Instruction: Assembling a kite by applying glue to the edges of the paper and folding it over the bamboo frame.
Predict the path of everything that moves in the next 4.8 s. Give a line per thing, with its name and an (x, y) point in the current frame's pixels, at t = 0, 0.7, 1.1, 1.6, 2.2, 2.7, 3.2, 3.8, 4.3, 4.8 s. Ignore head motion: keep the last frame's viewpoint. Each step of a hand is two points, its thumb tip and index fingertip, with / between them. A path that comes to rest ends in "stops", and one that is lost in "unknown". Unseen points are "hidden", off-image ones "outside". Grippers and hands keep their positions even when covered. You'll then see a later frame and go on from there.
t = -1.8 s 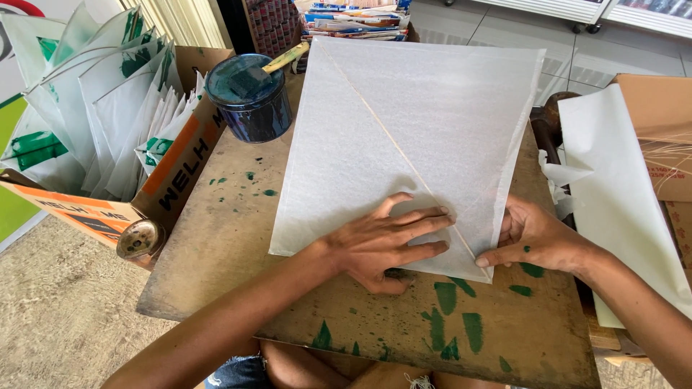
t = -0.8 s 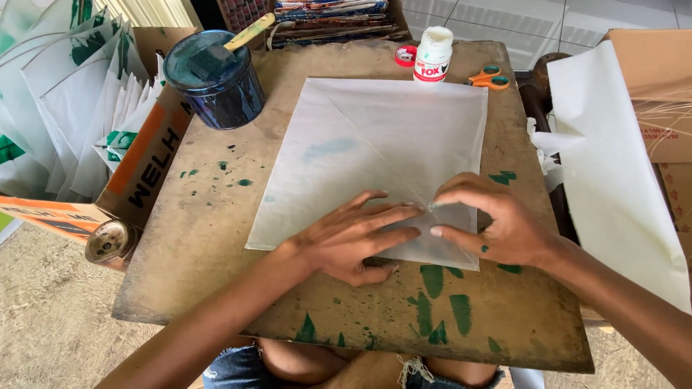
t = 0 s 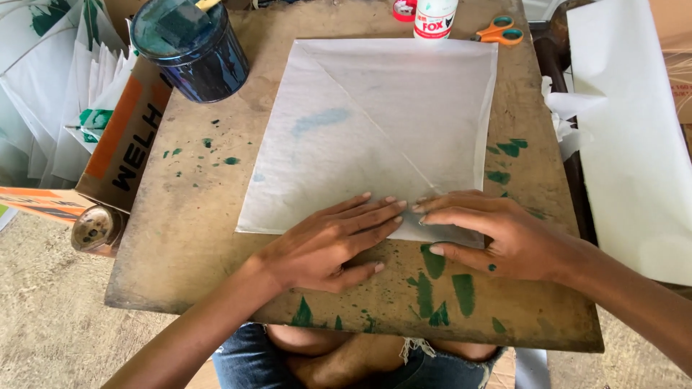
white paper kite with bamboo frame: (378, 132) (380, 148) (379, 152) (379, 149) (375, 151) (373, 151) (363, 148) (366, 143) stops
left hand: (379, 265)/(405, 220) (381, 287)/(401, 231) (383, 290)/(404, 234) (390, 302)/(406, 240) (390, 304)/(406, 245) (349, 299)/(364, 245) (302, 276)/(310, 243) (285, 258)/(298, 240) (289, 269)/(295, 246) (265, 259)/(274, 240)
right hand: (440, 243)/(419, 216) (439, 279)/(424, 237) (444, 278)/(422, 238) (432, 297)/(407, 249) (441, 295)/(418, 246) (468, 296)/(467, 244) (440, 269)/(439, 234) (456, 261)/(437, 227) stops

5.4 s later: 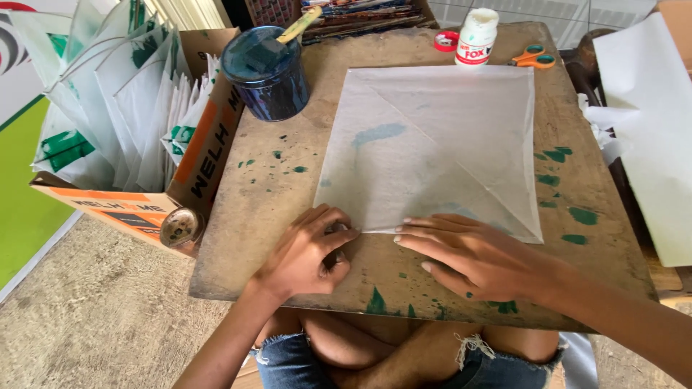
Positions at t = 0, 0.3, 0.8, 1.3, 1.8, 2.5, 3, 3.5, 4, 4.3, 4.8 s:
white paper kite with bamboo frame: (434, 147) (426, 146) (421, 144) (431, 141) (439, 143) (448, 141) (452, 142) (451, 143) (451, 144) (448, 143) (440, 145)
left hand: (341, 254)/(352, 244) (323, 257)/(336, 242) (319, 251)/(327, 240) (389, 265)/(405, 231) (457, 265)/(468, 237) (503, 264)/(523, 239) (508, 256)/(528, 242) (507, 256)/(532, 243) (503, 243)/(530, 230) (500, 229)/(506, 217) (481, 201)/(485, 195)
right hand: (429, 262)/(394, 240) (387, 256)/(353, 235) (373, 247)/(340, 218) (463, 251)/(437, 220) (530, 256)/(506, 216) (566, 258)/(546, 218) (580, 244)/(559, 205) (584, 245)/(561, 209) (573, 238)/(553, 203) (557, 225)/(538, 190) (530, 157)/(514, 117)

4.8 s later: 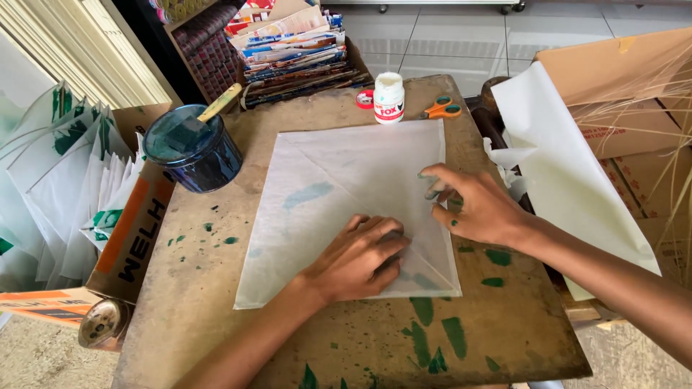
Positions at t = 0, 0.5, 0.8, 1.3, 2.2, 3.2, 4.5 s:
white paper kite with bamboo frame: (355, 207) (357, 216) (356, 218) (355, 212) (357, 208) (361, 209) (395, 131)
left hand: (397, 259)/(403, 251) (403, 196)/(404, 188) (413, 140)/(420, 126) (430, 136)/(430, 134) (436, 138)/(432, 129) (436, 116)/(434, 119) outside
right hand: (439, 209)/(417, 174) (438, 146)/(432, 119) (441, 150)/(434, 114) (440, 146)/(438, 107) (441, 148)/(445, 101) (497, 91)/(499, 67) (478, 19)/outside

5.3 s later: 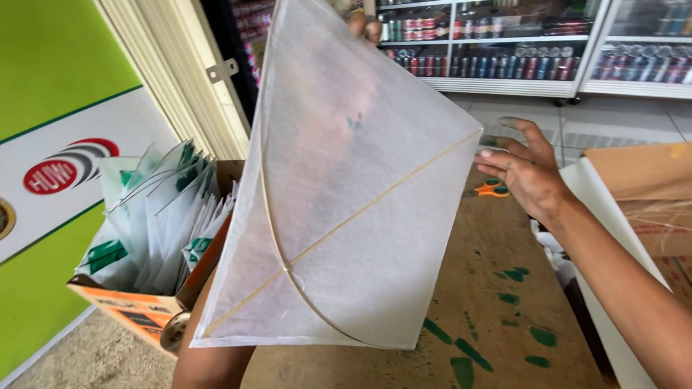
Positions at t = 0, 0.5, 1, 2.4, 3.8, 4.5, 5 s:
white paper kite with bamboo frame: (346, 194) (311, 208) (296, 219) (401, 283) (427, 316) (409, 315) (403, 313)
left hand: (271, 18)/(305, 35) (233, 24)/(284, 70) (289, 15)/(337, 76) (329, 152)/(360, 144) (434, 200)/(425, 194) (445, 219)/(444, 205) (452, 225)/(452, 210)
right hand: (485, 155)/(502, 119) (445, 149)/(457, 118) (427, 153)/(436, 125) (443, 146)/(454, 112) (465, 223)/(465, 204) (460, 244)/(462, 224) (465, 240)/(470, 223)

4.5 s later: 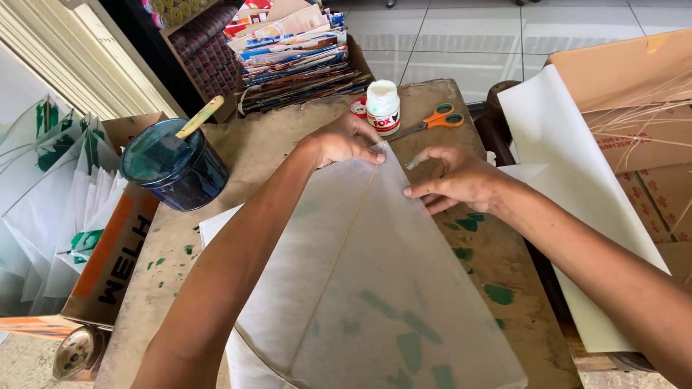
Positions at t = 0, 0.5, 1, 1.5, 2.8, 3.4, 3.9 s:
white paper kite with bamboo frame: (351, 286) (345, 284) (343, 286) (343, 283) (330, 273) stops
left hand: (386, 164)/(385, 146) (396, 170)/(396, 150) (400, 169)/(398, 153) (402, 159)/(396, 148) (410, 161)/(414, 147) (404, 158)/(408, 144) (403, 152)/(409, 146)
right hand: (402, 197)/(406, 169) (409, 190)/(416, 165) (410, 193)/(417, 167) (411, 191)/(414, 167) (413, 186)/(418, 163) (414, 183)/(419, 161) (423, 176)/(422, 156)

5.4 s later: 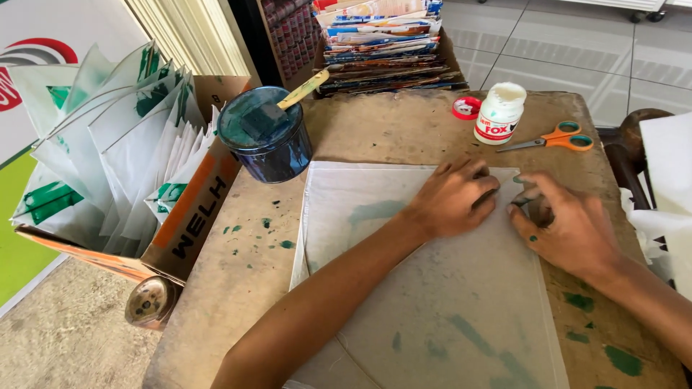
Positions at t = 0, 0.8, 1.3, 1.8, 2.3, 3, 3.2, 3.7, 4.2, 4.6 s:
left hand: (493, 200)/(492, 192) (489, 199)/(487, 193) (490, 198)/(492, 193) (488, 197)/(491, 192) (488, 199)/(491, 193) (489, 199)/(492, 193) (489, 200)/(492, 194) (485, 195)/(492, 190) (473, 171)/(477, 162) (440, 143)/(444, 131)
right hand: (516, 213)/(520, 179) (517, 212)/(521, 178) (516, 208)/(520, 173) (515, 208)/(517, 175) (514, 207)/(518, 174) (515, 208)/(519, 174) (514, 208)/(518, 174) (513, 210)/(517, 175) (511, 164)/(537, 125) (482, 125)/(567, 57)

